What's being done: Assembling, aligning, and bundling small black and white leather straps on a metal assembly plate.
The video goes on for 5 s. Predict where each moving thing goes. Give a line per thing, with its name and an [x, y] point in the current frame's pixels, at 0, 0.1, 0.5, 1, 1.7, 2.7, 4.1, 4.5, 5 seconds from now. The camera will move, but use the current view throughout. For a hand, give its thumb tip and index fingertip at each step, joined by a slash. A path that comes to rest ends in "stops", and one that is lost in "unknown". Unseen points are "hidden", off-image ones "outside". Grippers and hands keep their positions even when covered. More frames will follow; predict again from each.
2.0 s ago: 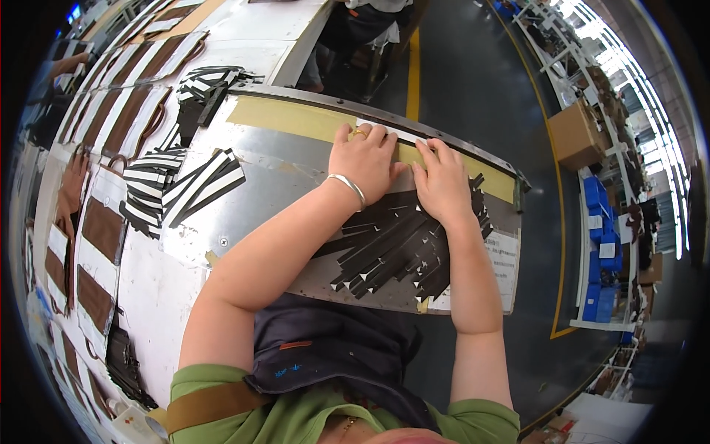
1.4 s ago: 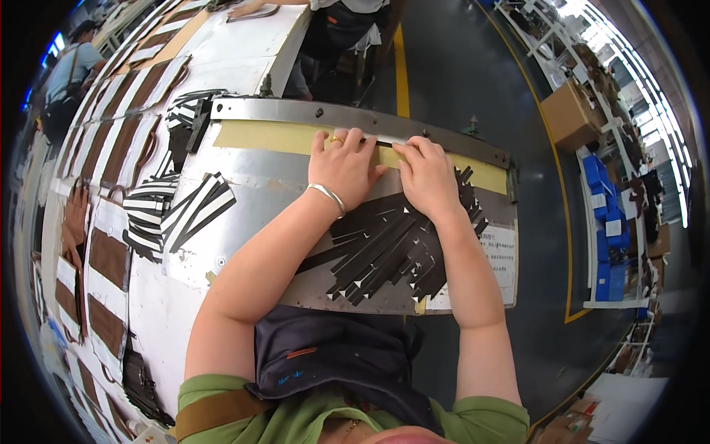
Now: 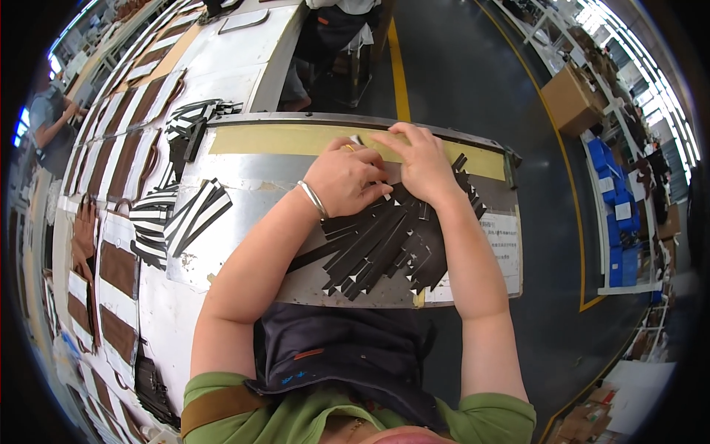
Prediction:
black and white leather strap: [364, 150] [370, 153] [377, 136] [376, 133] [383, 135] [369, 189] [368, 188] hidden hidden
black and white leather strap: hidden hidden hidden hidden hidden hidden [262, 84] [383, 138] [368, 129]
left hand: [377, 191]/[378, 181] [389, 200]/[387, 193] [366, 161]/[357, 135] [377, 162]/[366, 140] [371, 156]/[368, 142] [253, 187]/[250, 182] [249, 109]/[251, 89] [374, 169]/[376, 152] [370, 158]/[363, 130]
right hand: [403, 156]/[382, 140] [398, 160]/[373, 147] [407, 153]/[400, 134] [394, 155]/[393, 137] [411, 147]/[403, 137] [395, 176]/[384, 180] [373, 155]/[370, 145] [406, 154]/[403, 141] [384, 157]/[382, 137]

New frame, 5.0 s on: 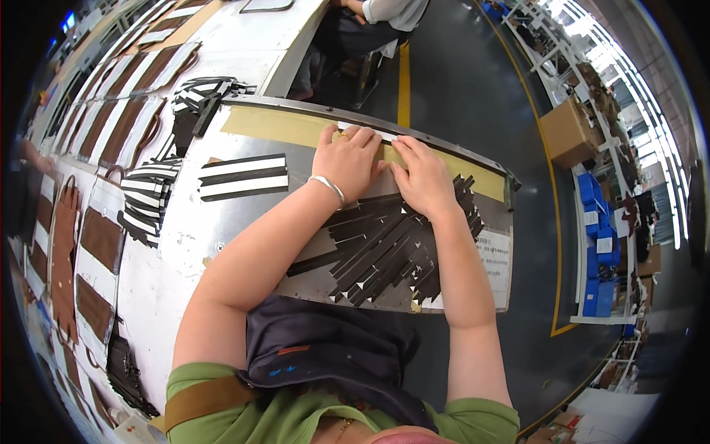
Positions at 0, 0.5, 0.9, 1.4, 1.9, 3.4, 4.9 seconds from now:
black and white leather strap: [384, 135] [386, 143] [383, 152] [389, 146] [382, 141] [381, 185] hidden
left hand: [382, 164]/[379, 136] [377, 165]/[374, 141] [379, 168]/[381, 146] [374, 167]/[376, 143] [382, 166]/[375, 139] [362, 195]/[373, 183] [274, 177]/[271, 149]
right hand: [394, 165]/[396, 145] [394, 169]/[397, 147] [403, 164]/[395, 152] [422, 164]/[409, 147] [395, 165]/[397, 144] [407, 169]/[398, 163] [404, 146]/[409, 133]

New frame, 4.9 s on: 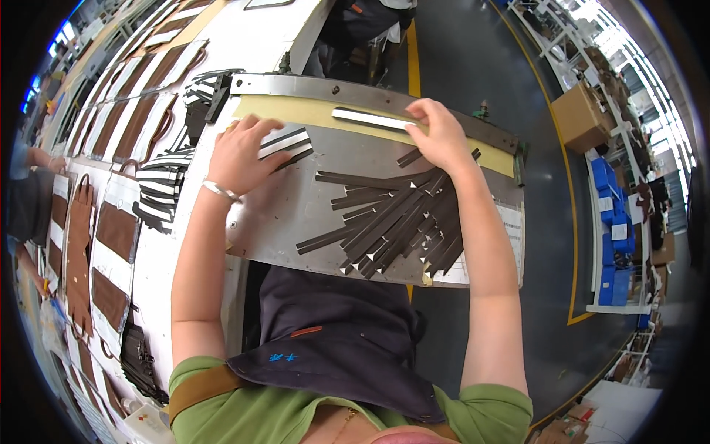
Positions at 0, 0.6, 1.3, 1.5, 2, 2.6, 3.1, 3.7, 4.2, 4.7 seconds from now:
black and white leather strap: [373, 120] [391, 118] [391, 117] [390, 120] [410, 142] [392, 115] [389, 114] [379, 122] hidden hidden
black and white leather strap: hidden hidden hidden hidden hidden hidden hidden hidden [294, 152] [363, 119]
left hand: [283, 158]/[279, 132] [392, 156]/[390, 126] [384, 144]/[376, 122] [383, 145]/[376, 120] [409, 183]/[412, 167] [394, 154]/[383, 125] [385, 146]/[373, 123] [347, 128]/[341, 116] [300, 157]/[299, 149] [305, 147]/[300, 103]
right hand: [408, 123]/[412, 111] [407, 146]/[410, 132] [404, 146]/[405, 127] [405, 146]/[405, 127] [425, 144]/[405, 128] [410, 141]/[409, 124] [410, 140]/[405, 128] [415, 140]/[404, 132] [355, 147]/[345, 142] [415, 130]/[413, 125]

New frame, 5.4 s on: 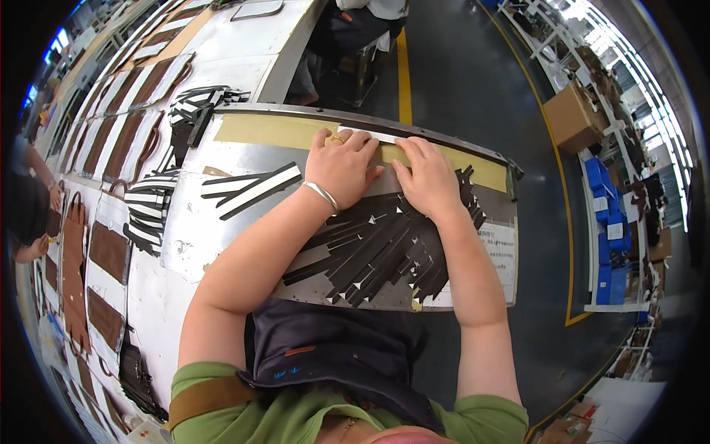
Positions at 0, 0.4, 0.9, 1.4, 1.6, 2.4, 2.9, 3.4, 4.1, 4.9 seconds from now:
black and white leather strap: [380, 137] [384, 138] [388, 151] [375, 153] [373, 155] [379, 132] [383, 135] [374, 145] hidden hidden
black and white leather strap: [260, 191] [260, 191] [260, 191] [260, 191] [260, 191] [260, 191] [260, 191] [260, 191] [286, 172] [370, 137]
left hand: [375, 168]/[374, 141] [377, 166]/[373, 138] [386, 166]/[385, 142] [395, 188]/[393, 170] [382, 181]/[383, 160] [385, 181]/[369, 158] [388, 166]/[374, 148] [357, 148]/[354, 130] [279, 179]/[275, 163] [353, 158]/[353, 133]
right hand: [398, 162]/[401, 142] [396, 160]/[397, 143] [411, 153]/[402, 142] [424, 156]/[411, 146] [420, 185]/[412, 181] [405, 160]/[403, 141] [403, 158]/[400, 140] [407, 154]/[400, 138] [333, 178]/[317, 162] [407, 159]/[403, 139]

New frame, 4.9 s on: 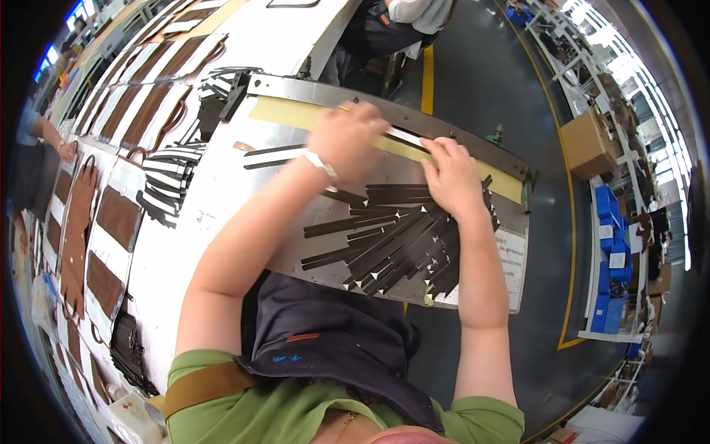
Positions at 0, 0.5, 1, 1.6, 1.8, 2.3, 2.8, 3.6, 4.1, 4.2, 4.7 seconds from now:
black and white leather strap: [399, 135] [407, 136] [409, 138] [421, 152] [412, 138] [411, 134] [404, 134] hidden hidden hidden hidden
black and white leather strap: [277, 157] [277, 157] [277, 157] [277, 157] [277, 157] [277, 157] [277, 157] [428, 144] [418, 131] [416, 131] [420, 135]
left hand: [379, 154]/[381, 130] [400, 164]/[396, 138] [401, 163]/[397, 136] [419, 190]/[420, 179] [404, 157]/[401, 139] [411, 166]/[399, 138] [386, 148]/[376, 135] [411, 174]/[415, 149] [409, 162]/[402, 133] [407, 164]/[397, 138] [404, 162]/[400, 139]
right hand: [429, 162]/[428, 143] [417, 165]/[419, 144] [419, 163]/[419, 144] [444, 163]/[425, 149] [443, 159]/[435, 145] [424, 160]/[420, 145] [427, 158]/[420, 141] [435, 165]/[427, 149] [419, 161]/[420, 142] stops

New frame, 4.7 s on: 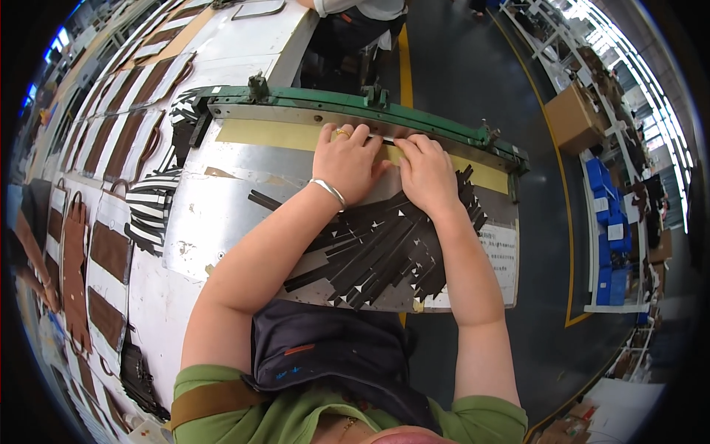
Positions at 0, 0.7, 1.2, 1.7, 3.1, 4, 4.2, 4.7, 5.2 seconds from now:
black and white leather strap: [266, 201] [266, 201] [266, 201] [266, 201] [296, 189] hidden hidden hidden hidden
pile of folded black leather straps: [392, 250] [392, 250] [392, 250] [392, 250] [394, 230] [420, 230] [422, 231] [435, 232] [409, 203]
left hand: [382, 163]/[376, 140] [394, 188]/[391, 180] [388, 168]/[381, 145] [386, 164]/[370, 140] [280, 202]/[266, 193] [395, 261]/[381, 202] [407, 231]/[400, 184] [424, 251]/[413, 189] [415, 229]/[394, 140]
right hand: [403, 159]/[398, 142] [425, 163]/[403, 144] [405, 159]/[399, 141] [403, 156]/[395, 141] [467, 220]/[471, 203] [466, 165]/[468, 153] [451, 163]/[449, 158] [464, 161]/[463, 157] [472, 172]/[471, 166]

